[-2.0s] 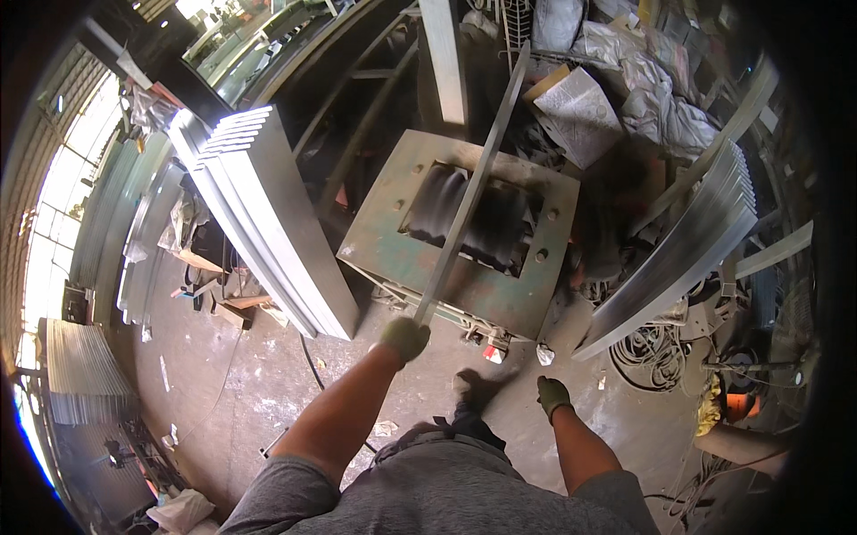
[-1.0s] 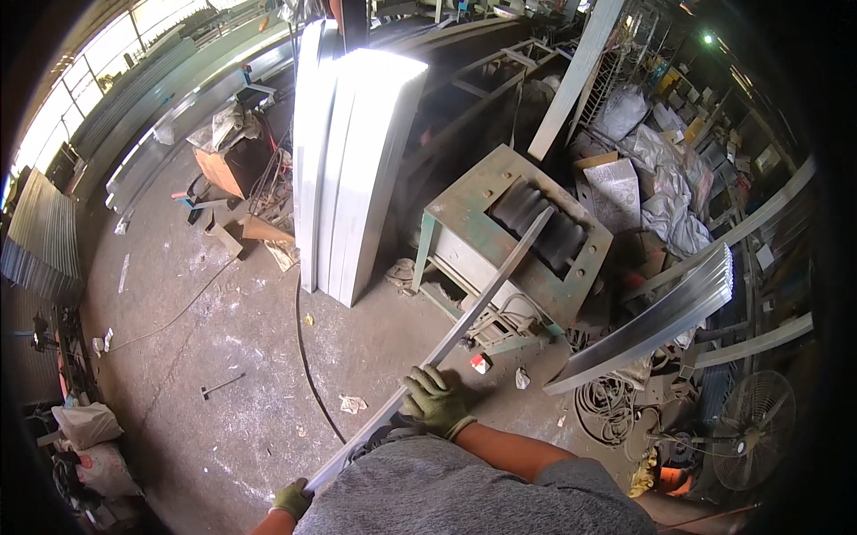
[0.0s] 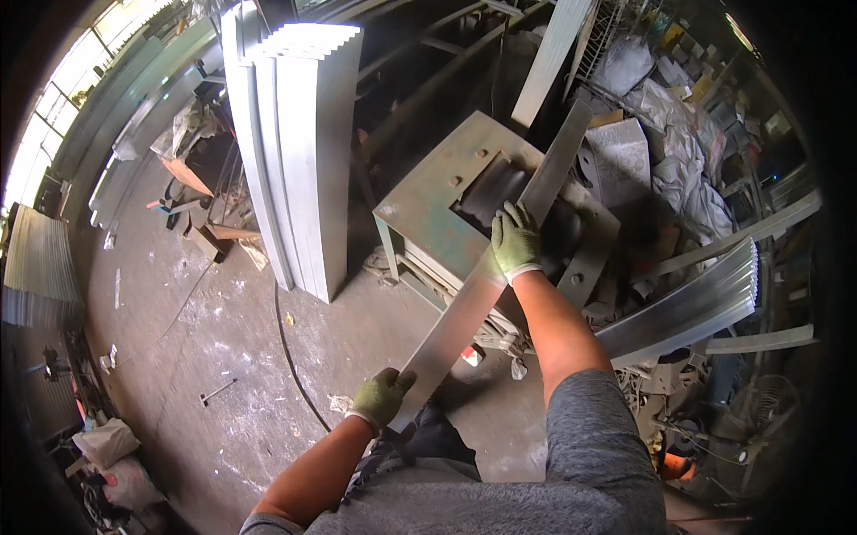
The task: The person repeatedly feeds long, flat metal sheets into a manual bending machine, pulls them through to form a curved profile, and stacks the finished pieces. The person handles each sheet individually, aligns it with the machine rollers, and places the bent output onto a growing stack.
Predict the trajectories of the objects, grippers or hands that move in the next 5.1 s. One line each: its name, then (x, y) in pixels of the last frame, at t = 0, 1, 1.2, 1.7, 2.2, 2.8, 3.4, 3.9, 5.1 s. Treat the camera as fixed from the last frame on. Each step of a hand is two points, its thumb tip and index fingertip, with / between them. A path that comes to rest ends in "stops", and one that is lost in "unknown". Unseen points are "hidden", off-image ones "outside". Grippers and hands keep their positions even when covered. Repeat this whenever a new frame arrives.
long flat silver metal bar: (495, 267) (426, 372) (412, 384) (402, 388) (485, 280) (563, 179) (543, 197) (530, 226) (523, 229)
left hand: (412, 374)/(400, 385) (319, 459)/(320, 467) (305, 472)/(307, 481) (284, 484)/(288, 488) (382, 397)/(368, 399) (504, 247)/(479, 255) (493, 287)/(472, 284) (476, 306)/(456, 313) (446, 337)/(424, 343)
right hand: (496, 221)/(501, 213) (400, 359)/(408, 341) (377, 388)/(385, 371) (346, 424)/(353, 401) (450, 299)/(465, 277) (512, 250)/(520, 231) (512, 224)/(519, 218) (499, 256)/(507, 242) (486, 249)/(491, 245)

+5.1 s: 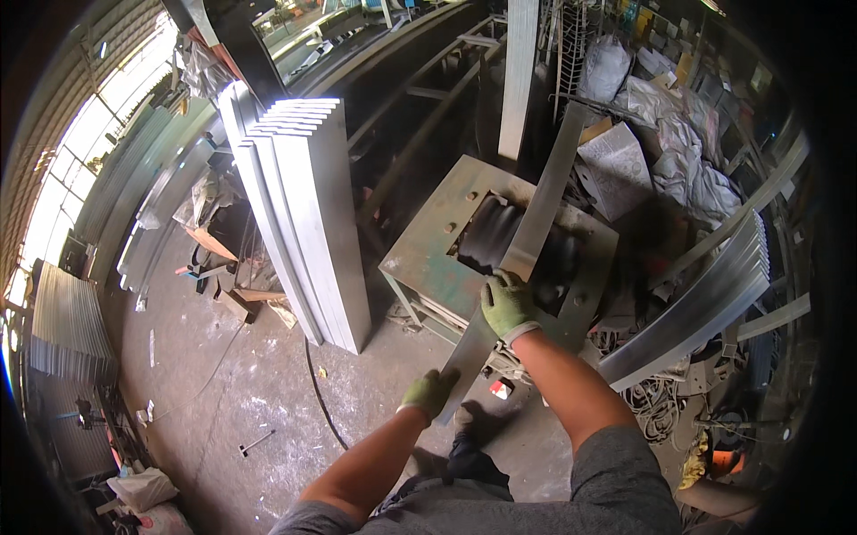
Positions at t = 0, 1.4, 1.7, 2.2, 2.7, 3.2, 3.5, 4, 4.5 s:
long flat silver metal bar: (520, 261) (461, 358) (475, 338) (447, 392) (445, 368) (529, 217) (550, 177) (521, 252) (458, 389)
left hand: (459, 374)/(442, 382) (369, 474)/(378, 478) (383, 482)/(383, 461) outside/(347, 523) (349, 505)/(347, 493) (473, 327)/(457, 333) (501, 282)/(499, 278) (449, 382)/(440, 386) (356, 522)/(356, 515)
right hand: (486, 287)/(491, 282) (411, 385)/(435, 388) (423, 357)/(445, 361) (359, 471)/(384, 474) (372, 425)/(384, 420) (524, 422)/(528, 410) (565, 464)/(567, 462) (593, 380)/(599, 373) (431, 425)/(430, 409)

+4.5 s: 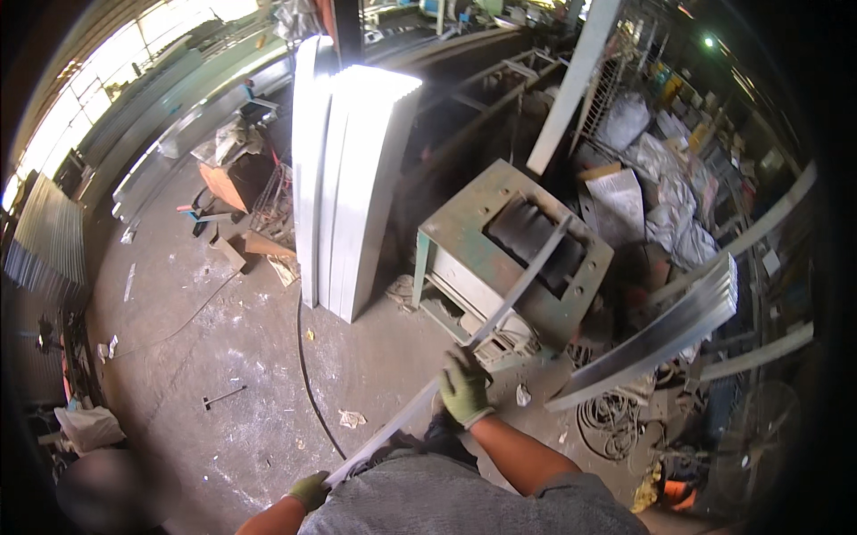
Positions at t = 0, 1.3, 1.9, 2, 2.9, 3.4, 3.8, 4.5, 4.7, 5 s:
long flat silver metal bar: (465, 352) (482, 324) (434, 373) (441, 364) (560, 215) (546, 229) (554, 230) (507, 300) (479, 329) (451, 344)
left hand: (331, 486)/(330, 479) (369, 431)/(362, 438) (293, 487)/(293, 490) (300, 483)/(297, 485) (521, 266)/(496, 269) (497, 300)/(475, 304) (526, 284)/(503, 291) (444, 389)/(427, 385) (390, 433)/(372, 430) (330, 467)/(312, 467)
right hand: (445, 375)/(448, 359) (474, 300)/(480, 289) (386, 400)/(394, 379) (394, 391)/(403, 370) (535, 375)/(547, 361) (525, 264)/(533, 251) (529, 238)/(531, 235) (455, 338)/(457, 328) (402, 387)/(405, 374) (442, 358)/(459, 342)

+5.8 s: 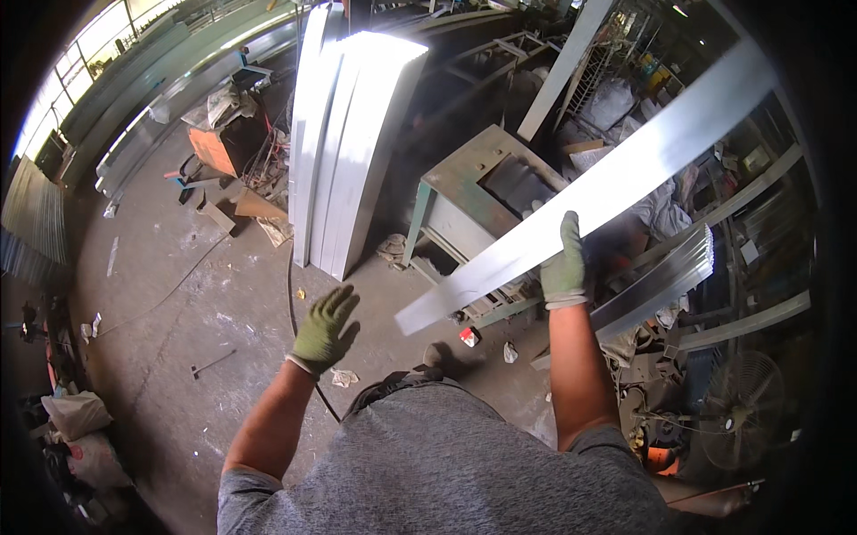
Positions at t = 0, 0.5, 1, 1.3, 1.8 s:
long flat silver metal bar: (576, 211) (406, 250) (467, 287) (479, 262) (502, 240)
left hand: (354, 326)/(356, 297) (276, 260)/(244, 210) (315, 401)/(310, 380) (375, 376)/(365, 373) (418, 344)/(410, 341)
right hand: (570, 218)/(548, 204) (435, 283)/(444, 273) (442, 319)/(434, 309) (473, 280)/(465, 271) (505, 245)/(495, 240)

